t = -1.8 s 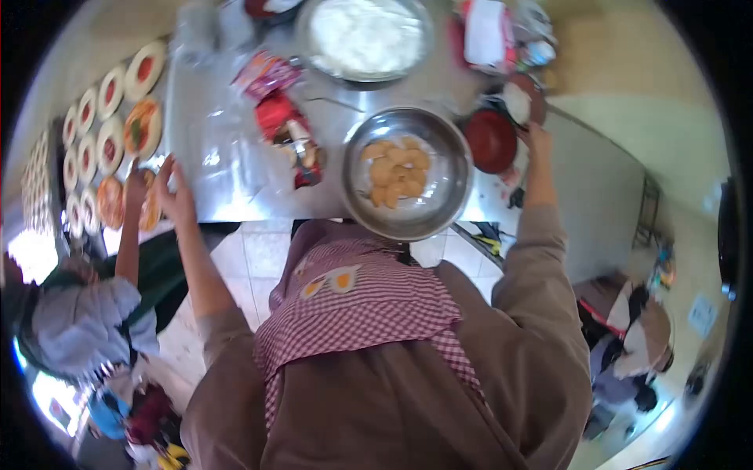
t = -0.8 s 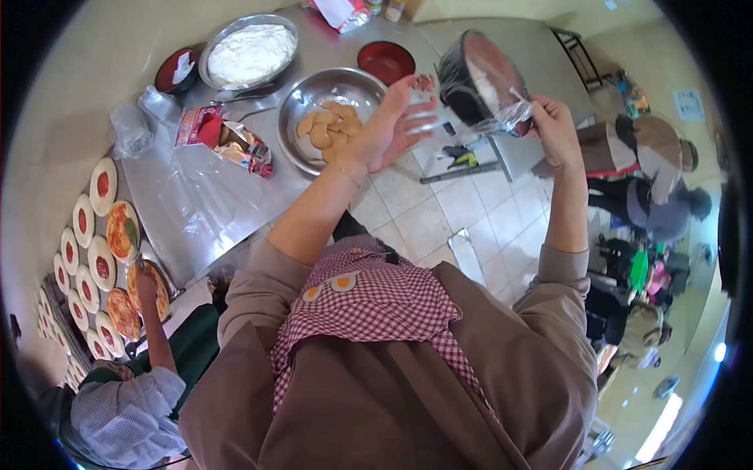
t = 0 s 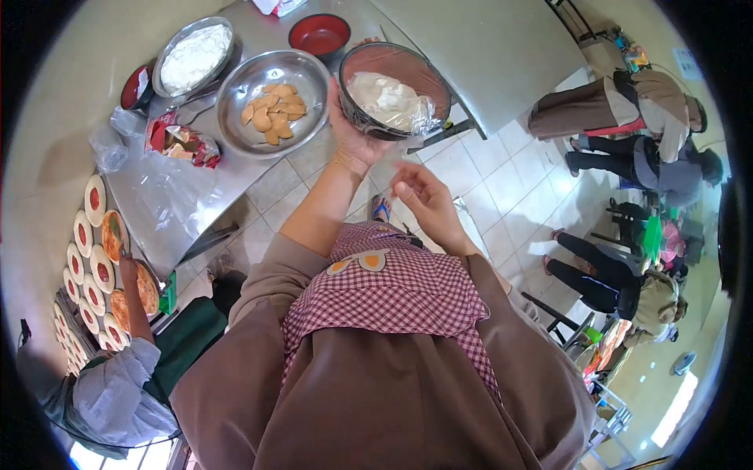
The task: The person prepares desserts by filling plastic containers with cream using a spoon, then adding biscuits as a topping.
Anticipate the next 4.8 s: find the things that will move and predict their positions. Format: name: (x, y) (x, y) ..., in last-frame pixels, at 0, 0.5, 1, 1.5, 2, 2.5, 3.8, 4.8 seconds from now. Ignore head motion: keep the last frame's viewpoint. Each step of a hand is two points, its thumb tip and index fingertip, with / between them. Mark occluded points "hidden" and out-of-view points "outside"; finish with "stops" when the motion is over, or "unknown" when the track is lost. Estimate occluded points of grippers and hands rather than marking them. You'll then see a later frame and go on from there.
red and black bowl of cream: (394, 90) (452, 86) (461, 90) (422, 94) (429, 174) (431, 173) (423, 184) (402, 194)
clear plastic wrap: (399, 92) (457, 86) (469, 88) (428, 92) (430, 174) (430, 174) (407, 183) (443, 155)
left hand: (323, 82)/(385, 72) (399, 70)/(443, 67) (410, 75)/(453, 69) (364, 84)/(411, 69) (384, 151)/(404, 145) (386, 184)/(386, 175) (360, 169)/(365, 172) (377, 176)/(376, 163)
right hand: (393, 193)/(400, 160) (480, 156)/(479, 148) (487, 129)/(486, 114) (499, 83)/(497, 75) (453, 163)/(429, 156) (456, 167)/(432, 165) (448, 176)/(425, 177) (427, 161)/(406, 169)

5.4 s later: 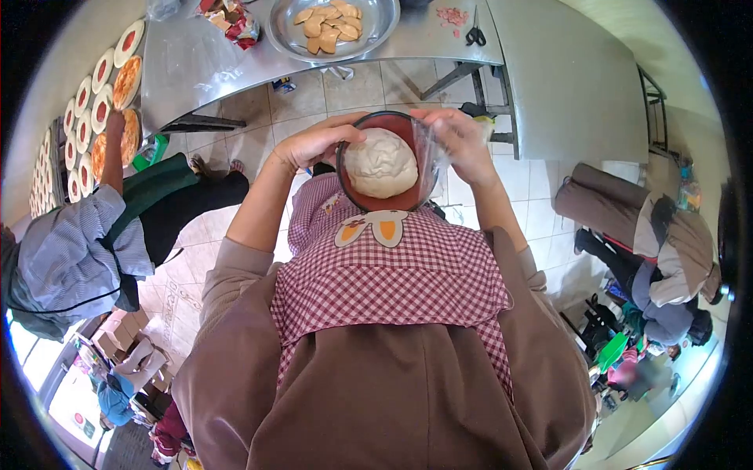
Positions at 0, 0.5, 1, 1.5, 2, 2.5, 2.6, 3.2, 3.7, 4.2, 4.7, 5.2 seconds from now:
red and black bowl of cream: (388, 162) (378, 135) (341, 107) (359, 89) (371, 47) (340, 2) outside outside outside outside stops
left hand: (362, 131)/(376, 119) (340, 127)/(350, 110) (302, 114)/(316, 104) (319, 91)/(332, 82) (331, 40)/(341, 28) (302, 5)/outside outside outside outside outside outside outside
right hand: (438, 124)/(428, 116) (453, 152)/(441, 152) (427, 201)/(426, 196) (449, 139)/(448, 142) (479, 73)/(475, 76) (429, 20)/(427, 25) (428, 6)/(428, 16) outside outside/(518, 2) outside outside outside

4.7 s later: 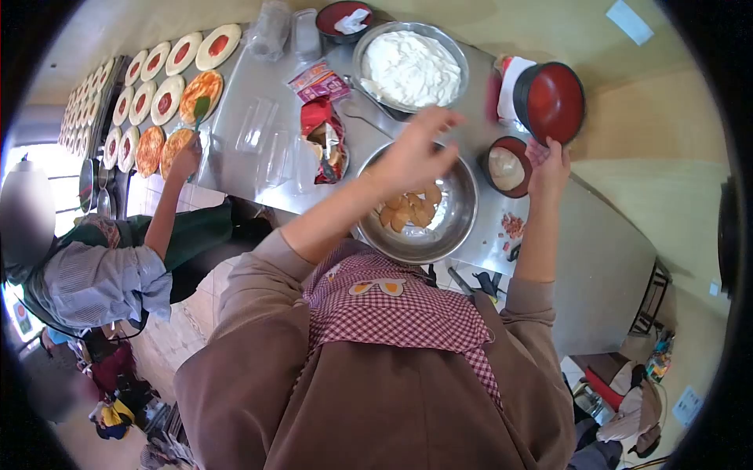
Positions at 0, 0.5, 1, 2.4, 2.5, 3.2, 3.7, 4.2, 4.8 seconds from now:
empty red and black bowl: (549, 103) (372, 70) (297, 120) (502, 118) (545, 172) (490, 257) (479, 245) (481, 228) (481, 228)
steel bowl of biscuits: (416, 203) (416, 203) (416, 203) (416, 203) (416, 203) (416, 203) (408, 187) (403, 179) (403, 179)
left hand: (451, 144)/(461, 118) (321, 57)/(322, 51) (329, 47)/(336, 41) (320, 27)/(329, 27) (321, 30)/(331, 30) (324, 31)/(330, 25) (365, 222)/(360, 219) (347, 206)/(335, 203) (257, 153)/(258, 153)
right hand: (550, 138)/(547, 136) (402, 91)/(397, 95) (326, 108)/(320, 114) (527, 140)/(520, 144) (555, 209)/(546, 213) (485, 282)/(479, 281) (472, 268)/(470, 268) (510, 247)/(514, 246) (536, 205)/(538, 197)

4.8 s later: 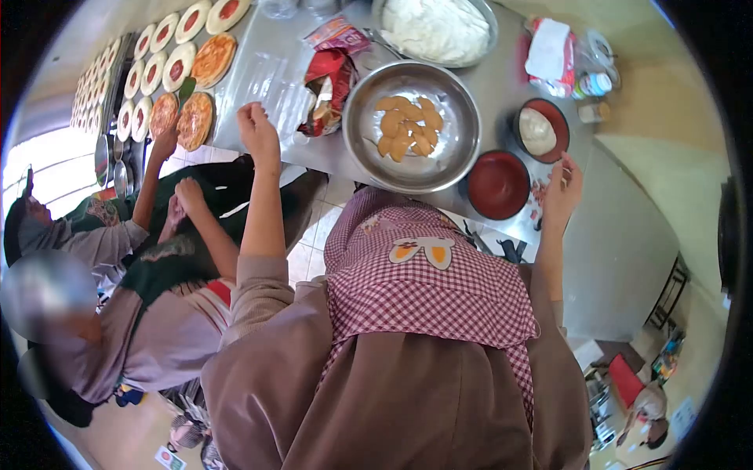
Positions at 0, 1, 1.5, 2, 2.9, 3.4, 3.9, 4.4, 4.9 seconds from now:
clear plastic container: (286, 103) (286, 103) (286, 103) (286, 103) (283, 117) (286, 116) (286, 113) (281, 119) (273, 134)
left hand: (254, 105)/(256, 105) (269, 124)/(269, 123) (289, 221)/(307, 215) (283, 226)/(287, 224) (308, 142)/(304, 145) (305, 140)/(305, 147) (306, 143)/(308, 148) (300, 146)/(299, 146) (298, 161)/(294, 151)
right hand: (557, 164)/(560, 157) (361, 68)/(360, 67) (355, 54)/(344, 43) (320, 80)/(323, 55) (406, 218)/(405, 205) (425, 224)/(424, 208) (441, 228)/(445, 216) (449, 230)/(453, 217) (459, 216)/(459, 202)

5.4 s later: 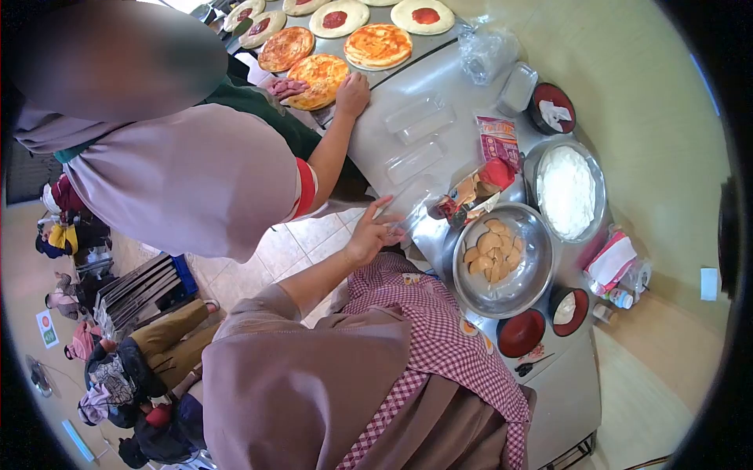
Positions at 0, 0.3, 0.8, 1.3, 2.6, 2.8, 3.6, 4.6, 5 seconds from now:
metal spoon: hidden hidden hidden (504, 308) (568, 316) (565, 319) (574, 326) (566, 324) (589, 353)
clear plastic container: (414, 202) (423, 196) (462, 180) (503, 250) (573, 295) (572, 291) (575, 294) (576, 298) (584, 317)
left hand: (390, 232)/(389, 203) (399, 223)/(404, 192) (432, 193)/(449, 170) (483, 247)/(514, 206) (584, 277)/(575, 291) (582, 273)/(572, 287) (583, 271)/(575, 290) (583, 277)/(577, 290) (585, 312)/(586, 300)
right hand: (489, 339)/(494, 326) (497, 344)/(502, 329) (511, 364)/(521, 349) (513, 308)/(505, 298) (561, 329)/(566, 322) (559, 327)/(565, 320) (567, 337)/(573, 330) (565, 331)/(566, 327) (581, 367)/(584, 361)

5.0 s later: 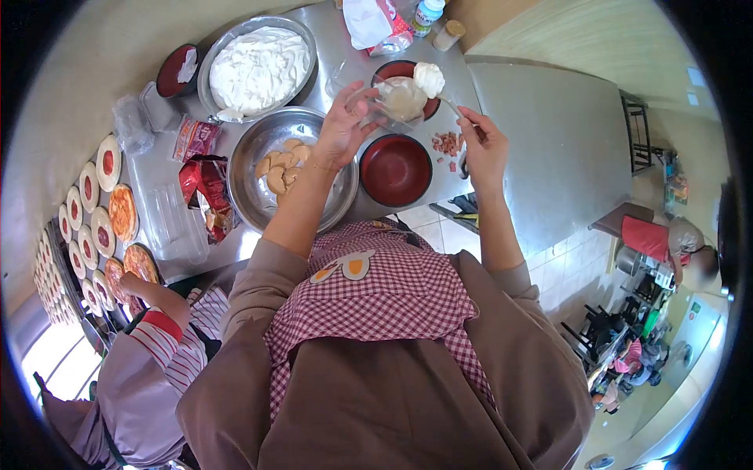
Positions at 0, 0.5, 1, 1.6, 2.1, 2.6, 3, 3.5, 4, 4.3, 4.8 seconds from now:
metal spoon: (445, 99) (441, 105) (436, 118) (445, 133) (450, 140) (438, 142) (433, 145) (453, 157) (437, 160) (452, 159) (446, 150)
clear plastic container: (369, 100) (421, 111) (421, 113) (427, 124) (433, 130) (432, 138) (435, 143) (431, 146) (433, 153) (427, 147) (435, 145)
left hand: (359, 99)/(362, 83) (405, 119)/(404, 81) (413, 129)/(421, 84) (416, 141)/(419, 88) (425, 150)/(429, 97) (425, 161)/(432, 108) (424, 167)/(433, 113) (415, 169)/(420, 116) (419, 178)/(429, 124) (407, 168)/(414, 114) (420, 167)/(425, 115)
right hand: (460, 120)/(456, 111) (475, 140)/(470, 122) (475, 154)/(466, 134) (485, 165)/(480, 146) (482, 160)/(477, 146) (466, 165)/(463, 148) (463, 172)/(460, 156) (477, 176)/(473, 164) (467, 175)/(463, 164) (479, 180)/(475, 169) (474, 168)/(472, 159)

